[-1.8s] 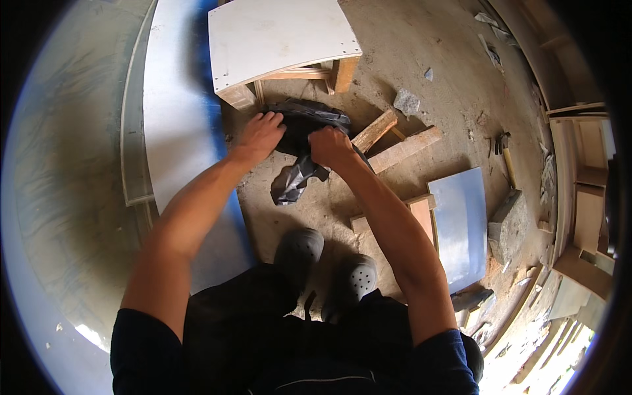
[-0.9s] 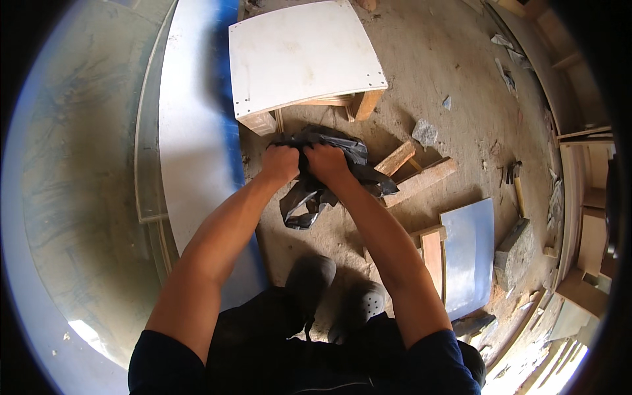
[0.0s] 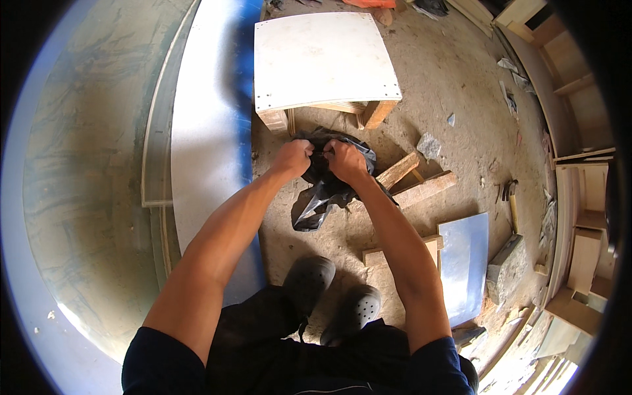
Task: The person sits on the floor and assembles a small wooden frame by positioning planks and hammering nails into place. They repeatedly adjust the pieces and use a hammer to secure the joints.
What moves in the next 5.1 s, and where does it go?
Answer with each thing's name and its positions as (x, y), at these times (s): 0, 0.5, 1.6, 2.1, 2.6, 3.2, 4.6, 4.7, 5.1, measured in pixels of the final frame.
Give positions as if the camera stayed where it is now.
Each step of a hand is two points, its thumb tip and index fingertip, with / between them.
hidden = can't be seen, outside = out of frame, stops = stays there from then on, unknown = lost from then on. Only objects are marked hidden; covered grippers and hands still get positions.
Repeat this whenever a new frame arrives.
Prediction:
black plastic bag: (329, 178) (328, 180) (392, 231) stops
bunch of small nails: hidden (324, 150) (495, 230) (494, 278) (489, 263) (346, 175) (464, 327) (466, 331) hidden
left hand: (304, 152)/(309, 150) (317, 149)/(322, 146) (467, 206)/(461, 209) (488, 253)/(480, 256) (499, 261)/(493, 263) (344, 171)/(349, 167) (443, 207)/(435, 193) (462, 232)/(460, 216) (478, 302)/(482, 291)
right hand: (327, 156)/(329, 151) (329, 152)/(330, 146) (503, 235)/(501, 227) (500, 286)/(499, 277) (491, 275)/(490, 265) (347, 179)/(347, 174) (467, 326)/(464, 327) (467, 333)/(463, 336) (460, 335)/(459, 338)

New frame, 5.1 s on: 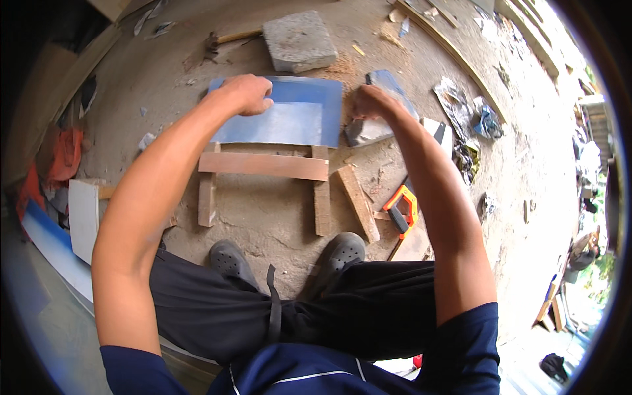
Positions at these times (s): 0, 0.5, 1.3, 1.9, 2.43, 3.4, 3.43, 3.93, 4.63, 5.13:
left hand: (267, 105)/(263, 96) (328, 133)/(325, 125) (296, 130)/(292, 125) (287, 173)/(284, 146) (218, 180)/(195, 152) (215, 177)/(203, 165) stops
right hand: (355, 114)/(362, 114) (381, 158)/(381, 156) (384, 158)/(386, 159) (392, 164)/(393, 158) (337, 182)/(348, 180) (308, 190)/(322, 197) (308, 190)/(323, 196) (310, 192)/(324, 198) stops

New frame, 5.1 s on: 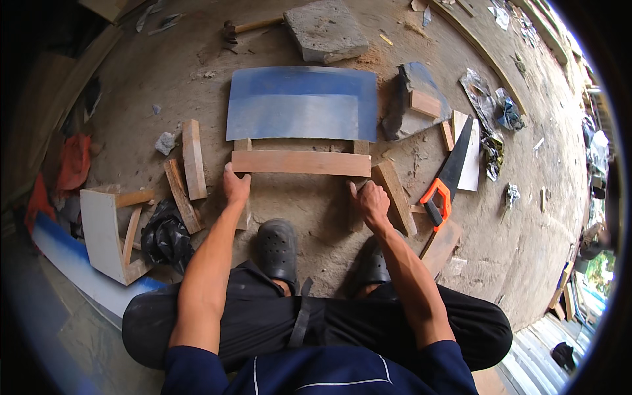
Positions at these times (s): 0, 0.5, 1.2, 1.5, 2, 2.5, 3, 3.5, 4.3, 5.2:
claw hammer with wooden handle: (247, 28) (247, 28) (247, 28) (247, 28) (247, 28) (247, 28) (247, 28) (247, 28) (244, 31) (402, 97)
left hand: (249, 173)/(232, 161) (247, 173)/(229, 161) (244, 173)/(228, 162) (244, 173)/(229, 162) (246, 173)/(228, 160) (322, 164)/(321, 149) (328, 110)/(325, 110) (292, 89)/(287, 85) (224, 78)/(222, 81) (290, 37)/(288, 39)
right hand: (349, 185)/(367, 193) (351, 182)/(369, 179) (351, 181)/(366, 176) (351, 181)/(366, 175) (352, 181)/(367, 175) (388, 176)/(389, 179) (360, 133)/(360, 129) (292, 82)/(291, 81) (263, 36)/(260, 26) (390, 106)/(398, 124)

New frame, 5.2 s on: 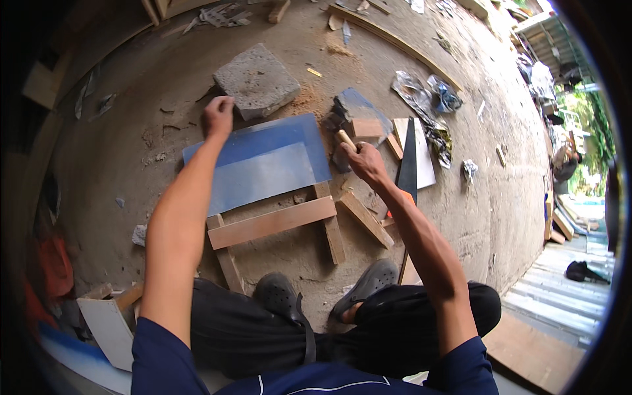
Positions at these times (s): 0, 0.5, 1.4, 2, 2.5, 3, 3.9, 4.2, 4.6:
claw hammer with wooden handle: (346, 136) (376, 206) (423, 184) (426, 194) (364, 206) (368, 207) stops
short brown wooden block: (365, 219) (365, 219) (409, 179) (446, 209) stops
left hand: (226, 101)/(223, 102) (310, 179)/(307, 177) (304, 189)/(301, 184) (322, 192)/(318, 190) (320, 198)/(318, 195) stops
right hand: (336, 145)/(347, 156) (355, 217)/(370, 216) (407, 192)/(416, 200) (411, 198)/(417, 204) (351, 213)/(357, 221) (354, 214)/(359, 220) (358, 214)/(362, 218) stops

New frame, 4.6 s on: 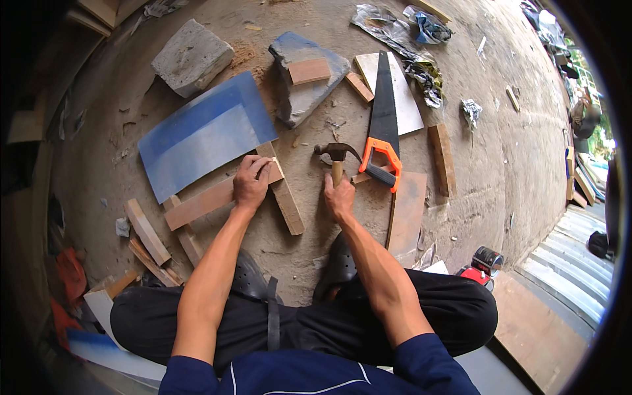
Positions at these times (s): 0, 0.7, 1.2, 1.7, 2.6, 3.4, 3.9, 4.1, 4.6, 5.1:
claw hammer with wooden handle: (337, 164) (320, 160) (303, 169) (301, 170) (295, 168) (302, 167) (304, 171) (300, 175) (303, 174) (308, 174)
left hand: (269, 165)/(268, 160) (273, 164)/(272, 160) (277, 163)/(275, 159) (277, 162)/(276, 160) (277, 165)/(275, 159) (278, 187)/(259, 166) stops
right hand: (327, 174)/(337, 176) (310, 169)/(320, 174) (294, 181)/(304, 179) (290, 182)/(301, 181) (291, 184)/(300, 179) (290, 180)/(302, 177) (283, 178)/(294, 178) (293, 183)/(302, 188) (290, 181)/(304, 192) (295, 186)/(304, 188)

